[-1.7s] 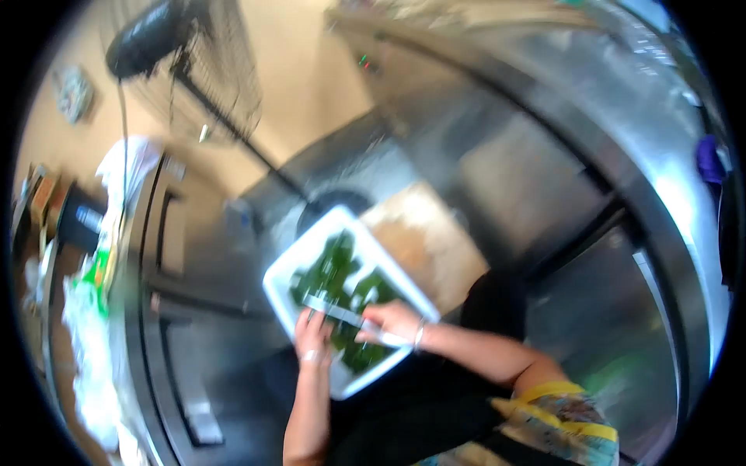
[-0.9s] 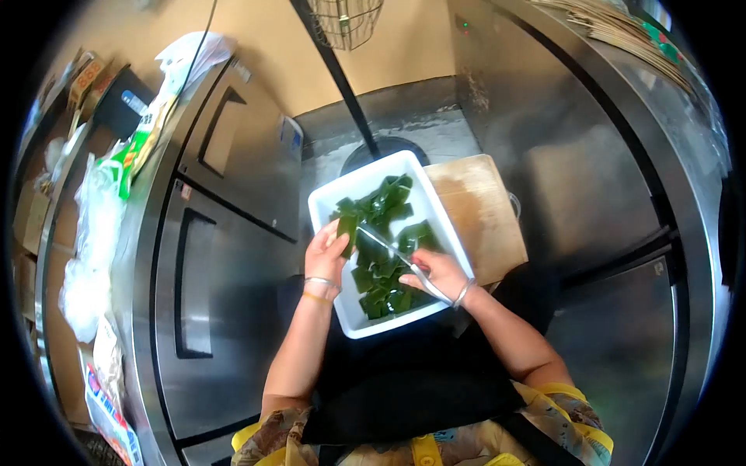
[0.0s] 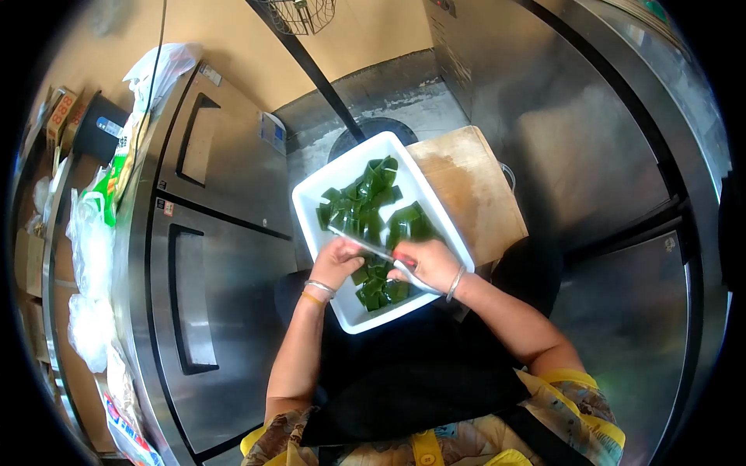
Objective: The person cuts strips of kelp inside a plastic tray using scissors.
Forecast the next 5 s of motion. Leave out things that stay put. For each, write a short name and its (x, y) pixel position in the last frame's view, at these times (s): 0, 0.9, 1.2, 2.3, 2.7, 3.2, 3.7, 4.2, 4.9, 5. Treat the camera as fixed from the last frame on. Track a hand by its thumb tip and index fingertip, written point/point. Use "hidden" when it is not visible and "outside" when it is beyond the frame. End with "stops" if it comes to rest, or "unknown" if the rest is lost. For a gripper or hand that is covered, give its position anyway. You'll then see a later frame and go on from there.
metal scissors: (386, 256) (407, 216) (435, 190) (394, 230) (397, 227) (394, 235) (390, 241) (394, 240) (388, 252) (391, 241)
long green kelp strip: hidden hidden hidden (337, 198) (363, 224) (354, 231) (339, 227) (346, 238) (342, 250) (337, 247)
left hand: (359, 258)/(354, 242) (383, 250)/(387, 236) (375, 214)/(376, 201) (327, 198)/(329, 185) (354, 224)/(354, 201) (353, 221)/(353, 217) (332, 218)/(334, 212) (350, 225)/(350, 219) (345, 238)/(349, 233) (331, 241)/(336, 230)
right hand: (391, 275)/(405, 260) (408, 238)/(415, 231) (424, 216)/(431, 209) (399, 254)/(415, 247) (399, 252)/(413, 244) (396, 260)/(406, 247) (389, 265)/(404, 250) (392, 261)/(411, 251) (393, 274)/(407, 260) (397, 264)/(411, 252)

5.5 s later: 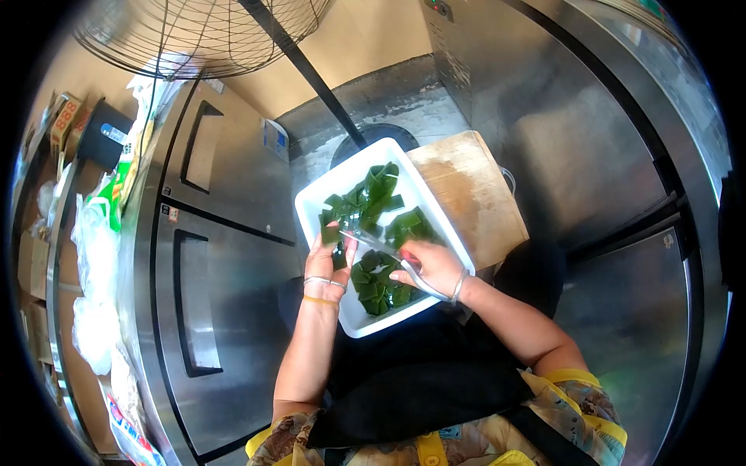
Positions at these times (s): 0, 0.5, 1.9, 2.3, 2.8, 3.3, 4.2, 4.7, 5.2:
metal scissors: (393, 253) (391, 254) (393, 249) (414, 214) (423, 206) (424, 209) (396, 243) (396, 248) (401, 234)
green kelp strip: hidden hidden hidden hidden hidden (365, 200) (342, 204) (351, 227) (329, 216)
left hand: (335, 232)/(333, 226) (351, 238)/(349, 238) (378, 266)/(381, 252) (372, 246)/(379, 232) (375, 215)/(381, 201) (370, 216)/(368, 214) (328, 213)/(329, 206) (353, 228)/(352, 220) (319, 218)/(317, 216)
right hand: (396, 276)/(409, 259) (393, 277)/(408, 262) (396, 271)/(412, 257) (412, 241)/(420, 232) (417, 228)/(422, 221) (417, 230)/(423, 225) (398, 269)/(417, 259) (399, 271)/(411, 260) (402, 262)/(412, 254)

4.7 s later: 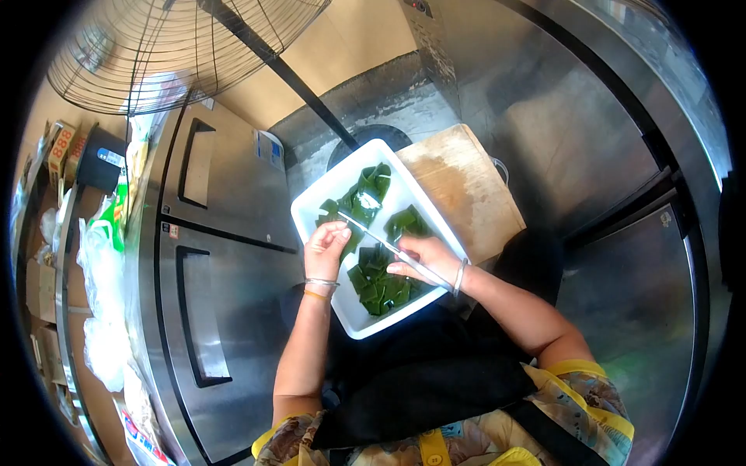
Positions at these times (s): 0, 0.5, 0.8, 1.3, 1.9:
metal scissors: (389, 248) (393, 233) (379, 243) (386, 245) (409, 209)
green kelp strip: (344, 231) (321, 221) (322, 217) (343, 231) hidden
left hand: (346, 232)/(344, 224) (312, 224)/(310, 222) (325, 223)/(321, 210) (353, 231)/(348, 222) (374, 226)/(380, 206)
right hand: (394, 271)/(405, 259) (396, 261)/(405, 253) (387, 270)/(405, 259) (387, 268)/(405, 259) (405, 232)/(412, 228)

